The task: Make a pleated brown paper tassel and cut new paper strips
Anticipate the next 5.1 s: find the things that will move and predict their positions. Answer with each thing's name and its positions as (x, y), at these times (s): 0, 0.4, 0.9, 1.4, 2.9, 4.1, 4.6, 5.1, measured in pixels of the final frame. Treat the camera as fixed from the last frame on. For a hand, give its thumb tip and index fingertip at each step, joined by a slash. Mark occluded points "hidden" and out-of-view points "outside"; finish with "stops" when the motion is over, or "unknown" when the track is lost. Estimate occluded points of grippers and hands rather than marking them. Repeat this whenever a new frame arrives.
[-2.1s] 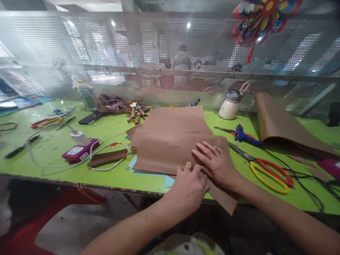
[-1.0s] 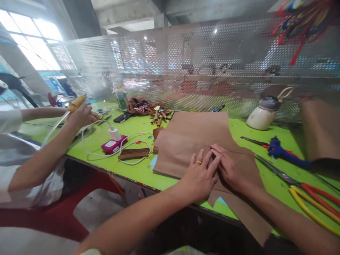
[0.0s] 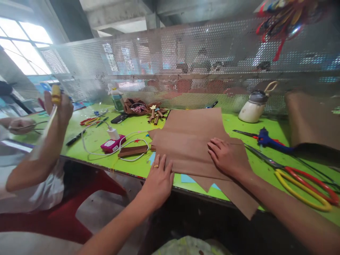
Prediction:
brown paper sheet: (197, 156) (195, 155) (195, 156) (196, 155) (192, 152) (193, 148) (188, 150) (189, 150)
orange utility knife: (252, 135) (252, 135) (252, 135) (252, 135) (252, 135) (252, 135) (254, 126) (257, 116)
left hand: (172, 174)/(171, 163) (197, 190)/(191, 168) (207, 206)/(192, 175) (174, 193)/(164, 173) (205, 159)/(209, 149) (203, 153)/(209, 151) (205, 155)/(211, 154) (203, 158)/(208, 157)
right hand: (209, 151)/(207, 145) (207, 152)/(203, 146) (209, 152)/(206, 147) (209, 152)/(206, 146) (302, 164)/(297, 167) (301, 150)/(293, 151) unknown

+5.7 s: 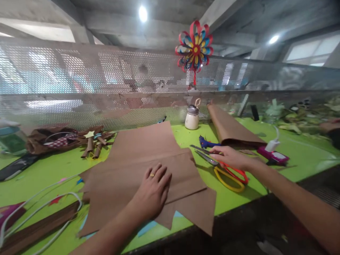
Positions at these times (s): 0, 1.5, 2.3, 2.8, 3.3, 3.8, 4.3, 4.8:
brown paper sheet: (147, 190) (149, 187) (151, 186) (153, 186) (155, 184) (154, 185) stops
orange utility knife: (214, 155) (207, 152) (222, 181) (225, 184) (226, 186) (224, 186) (223, 186) (220, 190)
left hand: (166, 186)/(172, 175) (166, 185)/(172, 175) (178, 185)/(178, 179) (178, 185)/(182, 176) stops
right hand: (210, 156)/(209, 157) (202, 156)/(198, 153) (220, 183)/(212, 180) (228, 187)/(217, 182) (228, 187)/(219, 184) (224, 188)/(217, 186) (222, 189)/(216, 187) (221, 192)/(215, 190)

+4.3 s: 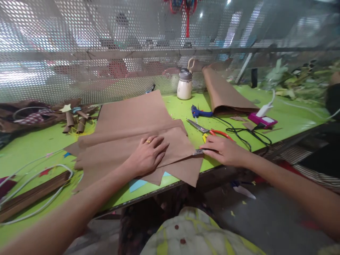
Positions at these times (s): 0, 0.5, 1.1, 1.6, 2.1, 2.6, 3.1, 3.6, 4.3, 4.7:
brown paper sheet: (138, 156) (138, 156) (139, 156) (138, 155) (140, 155) (141, 156) (142, 155) stops
orange utility knife: (206, 150) (203, 153) (201, 158) (190, 160) (184, 162) (179, 166) (180, 163) (181, 162) (174, 167) (163, 171)
left hand: (164, 153)/(169, 145) (164, 153)/(169, 145) (164, 153)/(169, 145) (164, 154)/(169, 146) (165, 153)/(169, 146) (165, 154)/(170, 146) (168, 149)/(170, 146) (142, 160)/(149, 152) stops
right hand: (206, 152)/(200, 151) (204, 155)/(200, 154) (201, 160)/(204, 159) (187, 161)/(190, 160) (183, 164)/(187, 164) (181, 167)/(183, 168) (180, 164)/(184, 164) (181, 163)/(184, 162) (174, 168)/(177, 167) (163, 171)/(168, 172)

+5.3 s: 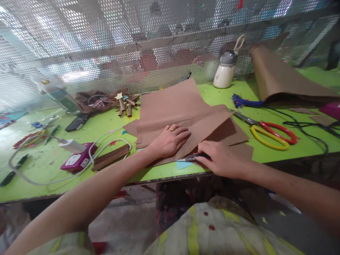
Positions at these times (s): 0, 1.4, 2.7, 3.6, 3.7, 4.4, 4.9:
orange utility knife: (197, 157) (181, 160) (172, 163) (171, 167) (171, 167) (213, 136) (236, 107)
left hand: (187, 141)/(192, 134) (185, 138)/(188, 133) (181, 133)/(184, 129) (180, 133)/(184, 129) (181, 133)/(184, 129) (184, 139)/(184, 134) (185, 138)/(182, 140)
right hand: (198, 157)/(203, 158) (182, 159)/(187, 160) (174, 163)/(178, 162) (173, 166)/(177, 165) (173, 166)/(177, 165) (216, 137)/(219, 140) (232, 104)/(232, 103)

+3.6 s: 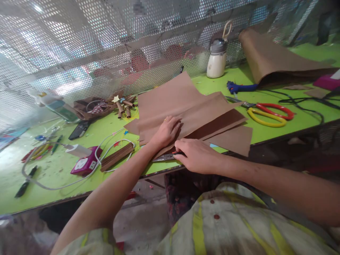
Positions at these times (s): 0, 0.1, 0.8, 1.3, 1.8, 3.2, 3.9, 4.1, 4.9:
brown paper sheet: (189, 124) (189, 124) (183, 129) (185, 127) (184, 124) (185, 129) (190, 130) (193, 129) (217, 105)
orange utility knife: (174, 156) (174, 156) (211, 121) (230, 94) (232, 97) (217, 88) (220, 89) stops
left hand: (180, 125)/(183, 121) (180, 125)/(183, 121) (184, 130)/(183, 125) (184, 129)/(182, 131) (183, 128)/(183, 122) (184, 135)/(188, 123) (180, 126)/(179, 116) (179, 124)/(176, 116) (174, 122)/(164, 109)
right hand: (176, 155)/(180, 155) (176, 155)/(180, 155) (213, 121)/(217, 124) (226, 90)/(227, 90) (228, 91)/(229, 89) (215, 83)/(214, 79) (202, 120)/(196, 109) (203, 111)/(204, 111) (231, 82)/(235, 86)

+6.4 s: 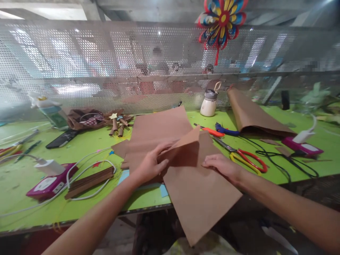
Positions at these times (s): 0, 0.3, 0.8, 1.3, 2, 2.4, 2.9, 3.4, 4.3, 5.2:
brown paper sheet: (197, 183) (187, 182) (178, 173) (172, 149) (166, 150) (166, 149) (171, 153) (172, 156) (169, 155) (174, 161)
left hand: (167, 161)/(173, 145) (165, 152)/(167, 148) (158, 146)/(167, 153) (160, 150)/(164, 150) (160, 147)/(164, 146) (161, 148)/(161, 145) (165, 152)/(163, 151) (166, 154)/(164, 152) (167, 155)/(165, 151) (169, 158)/(167, 153)
right hand: (201, 166)/(211, 170) (201, 167)/(191, 156) (187, 173)/(176, 172) (182, 153)/(177, 157) (176, 152)/(178, 158) (180, 142)/(182, 137) (187, 132)/(185, 135) (188, 133)/(190, 141) (167, 184)/(165, 167) (175, 139)/(177, 141)

